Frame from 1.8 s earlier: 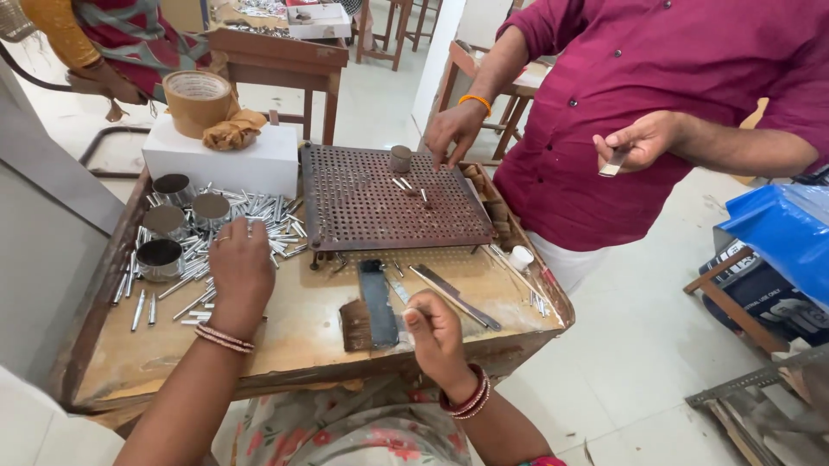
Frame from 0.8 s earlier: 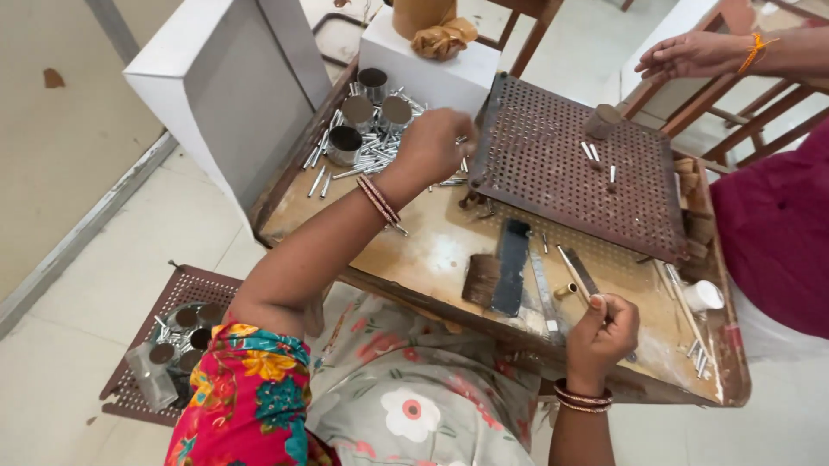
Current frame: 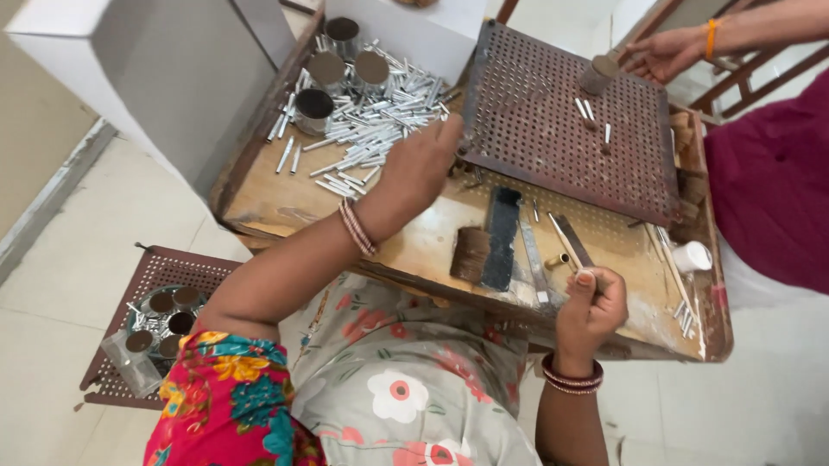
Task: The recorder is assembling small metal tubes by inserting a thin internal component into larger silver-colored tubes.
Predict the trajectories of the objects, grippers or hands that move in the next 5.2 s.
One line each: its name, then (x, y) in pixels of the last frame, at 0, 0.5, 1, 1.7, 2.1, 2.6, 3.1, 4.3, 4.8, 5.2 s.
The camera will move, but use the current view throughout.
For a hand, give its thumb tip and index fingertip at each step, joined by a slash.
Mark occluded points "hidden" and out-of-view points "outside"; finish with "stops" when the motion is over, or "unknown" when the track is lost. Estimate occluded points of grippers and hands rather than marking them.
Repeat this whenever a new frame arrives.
silver metal tube: hidden (535, 295) (532, 295) (523, 294) (531, 299) (518, 270) (484, 229) (520, 292) (519, 314) (517, 317)
thin brass rod: (565, 243) (565, 243) (565, 243) (565, 243) (565, 243) (565, 243) (585, 275) (576, 269) stops
left hand: (449, 146)/(452, 139) (519, 304)/(532, 291) (513, 306)/(527, 295) (516, 303)/(523, 292) (526, 308)/(525, 295) (512, 290)/(511, 285) (482, 239)/(484, 239) (526, 320)/(519, 307) (517, 292)/(515, 303) (516, 296)/(514, 307)
right hand: (586, 274)/(584, 273) (568, 313)/(559, 303) (546, 311)/(550, 307) (550, 319)/(558, 305) (530, 347)/(557, 280) (562, 289)/(564, 282) (587, 306)/(593, 302) (526, 326)/(534, 316) (524, 341)/(534, 329) (522, 342)/(531, 331)

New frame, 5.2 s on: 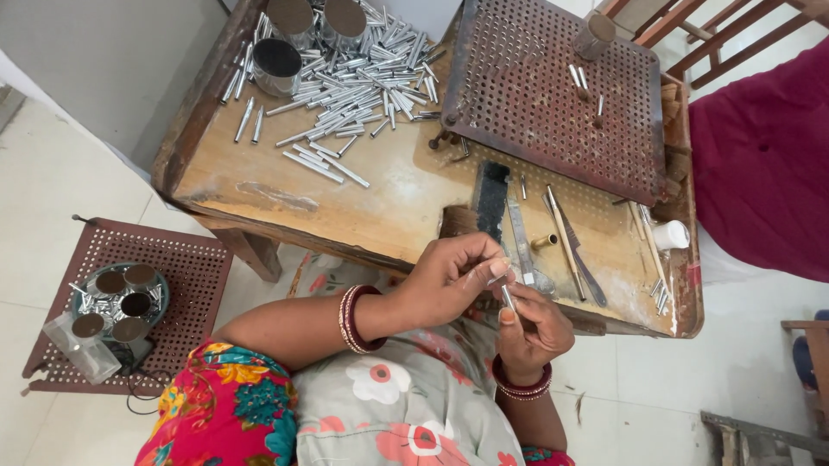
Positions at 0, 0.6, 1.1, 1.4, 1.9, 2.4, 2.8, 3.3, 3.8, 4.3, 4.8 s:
silver metal tube: (506, 296) (523, 300) (538, 309) (541, 310) (576, 231) (570, 93) stops
tuft of brown bristles: hidden hidden (532, 295) (537, 298) (568, 215) (560, 77) stops
left hand: (501, 265)/(498, 275) (517, 301)/(511, 299) (487, 346)/(490, 332) (492, 342)/(489, 337) (473, 272)/(480, 258) (468, 267)/(451, 189) (423, 222)/(414, 179) (446, 254)/(444, 238) (487, 258)/(473, 258) (491, 252)/(477, 256) (511, 277)/(500, 279)
right hand: (506, 311)/(514, 299) (511, 317)/(532, 314) (540, 323)/(544, 313) (545, 325)/(546, 312) (586, 238)/(586, 232) (474, 262)/(483, 247) (452, 247)/(455, 240) (459, 240)/(467, 237) (496, 261)/(507, 256) (528, 277)/(532, 270) (515, 283)/(518, 276)

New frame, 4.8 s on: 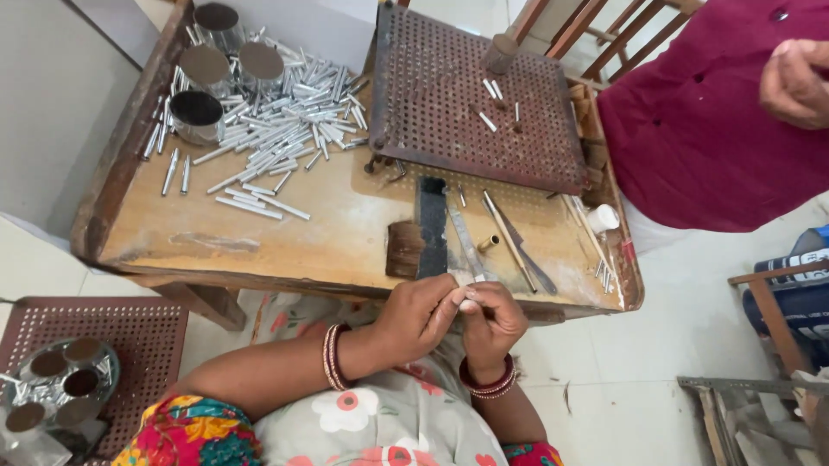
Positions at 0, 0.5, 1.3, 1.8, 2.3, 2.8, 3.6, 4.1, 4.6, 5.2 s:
small brass cup: (487, 245) (491, 243) (497, 241) (500, 227) (505, 205) (514, 198) (526, 205) stops
tuft of brown bristles: (464, 293) (495, 258) hidden hidden hidden hidden hidden hidden hidden hidden
left hand: (459, 297)/(450, 301) (492, 265)/(511, 210) (480, 243)/(511, 183) (402, 197)/(388, 184) (392, 166)/(382, 172) (389, 155)/(385, 162) (389, 167)/(386, 173) (392, 174)/(385, 176) (418, 144)/(410, 137) (397, 159)/(395, 157)
right hand: (466, 302)/(469, 295) (508, 254)/(506, 254) (483, 260)/(524, 221) (485, 226)/(492, 213) (480, 207)/(495, 208) (485, 200)/(498, 201) (566, 178)/(599, 147) (693, 92)/(800, 77) (633, 151)/(690, 130) (592, 146)/(608, 121)

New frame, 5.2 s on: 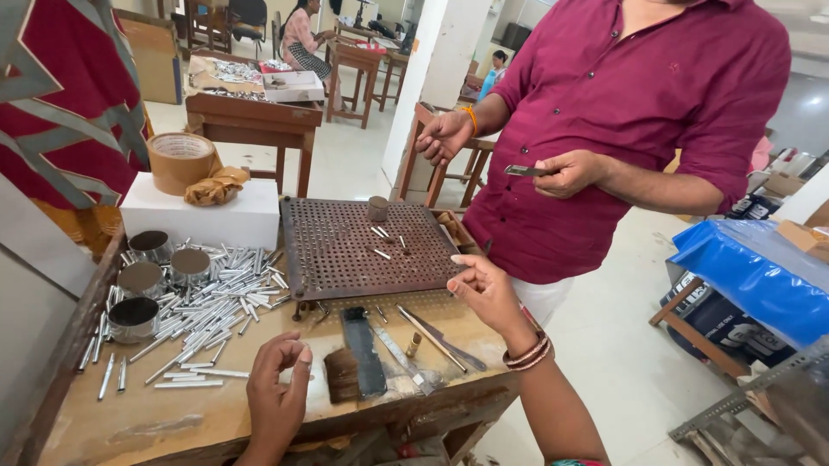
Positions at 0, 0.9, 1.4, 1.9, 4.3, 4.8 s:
left hand: (306, 352)/(305, 350) (294, 364)/(303, 373) outside outside outside outside
right hand: (451, 280)/(455, 259) (443, 327)/(453, 326) (479, 337)/(479, 334) (481, 358)/(483, 350) unknown

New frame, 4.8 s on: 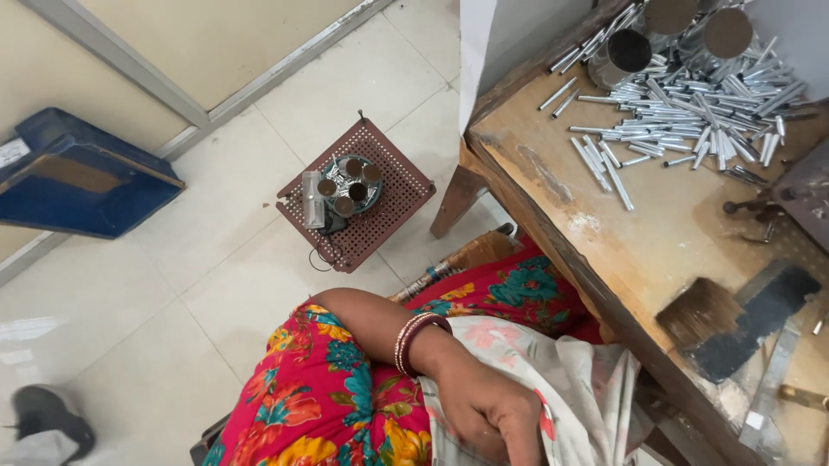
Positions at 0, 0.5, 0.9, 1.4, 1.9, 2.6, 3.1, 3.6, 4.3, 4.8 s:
small brass cup: (800, 396) (800, 396) (800, 396) (828, 436) outside outside stops
tuft of brown bristles: hidden hidden hidden (800, 433) (828, 439) (820, 422) outside (795, 441) (763, 420) (762, 423)
left hand: (506, 465)/outside (564, 262)/(572, 253) (526, 294)/(540, 280) (693, 410)/(707, 411) (713, 309)/(719, 302) (717, 298)/(720, 291) (748, 345)/(757, 336) (791, 437)/(791, 420) (763, 394)/(753, 387) (669, 162)/(676, 145)

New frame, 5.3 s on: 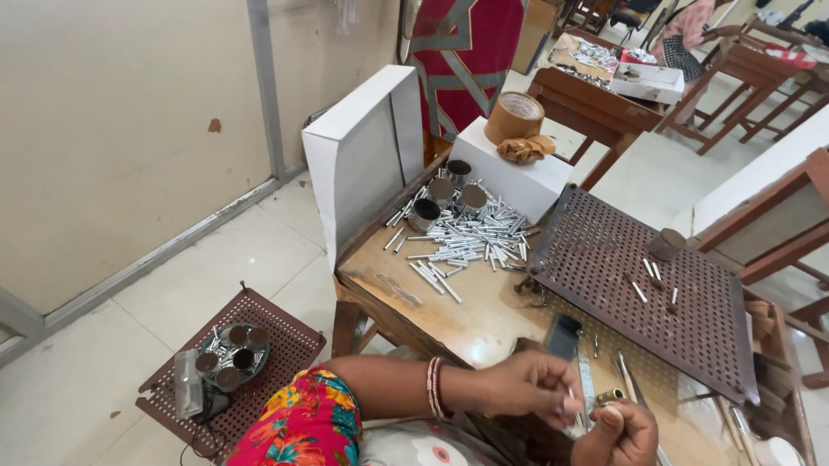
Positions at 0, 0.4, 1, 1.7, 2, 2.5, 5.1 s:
small brass cup: (609, 397) (609, 397) (609, 397) (632, 421) (625, 419) (635, 410) hidden
tuft of brown bristles: (595, 441) (597, 444) (590, 450) (635, 426) hidden hidden hidden
silver metal tube: (574, 406) (573, 432) (576, 437) hidden hidden hidden hidden
left hand: (570, 396)/(577, 395) (563, 436)/(572, 427) (562, 433)/(569, 422) (615, 427)/(651, 386) (623, 432)/(659, 388) (596, 362)/(601, 331) (522, 341)/(515, 340)
right hand: (613, 414)/(614, 413) (614, 446)/(615, 439) (608, 452)/(600, 446) (643, 425)/(641, 425) (627, 428)/(646, 413) (621, 416)/(643, 414) unknown

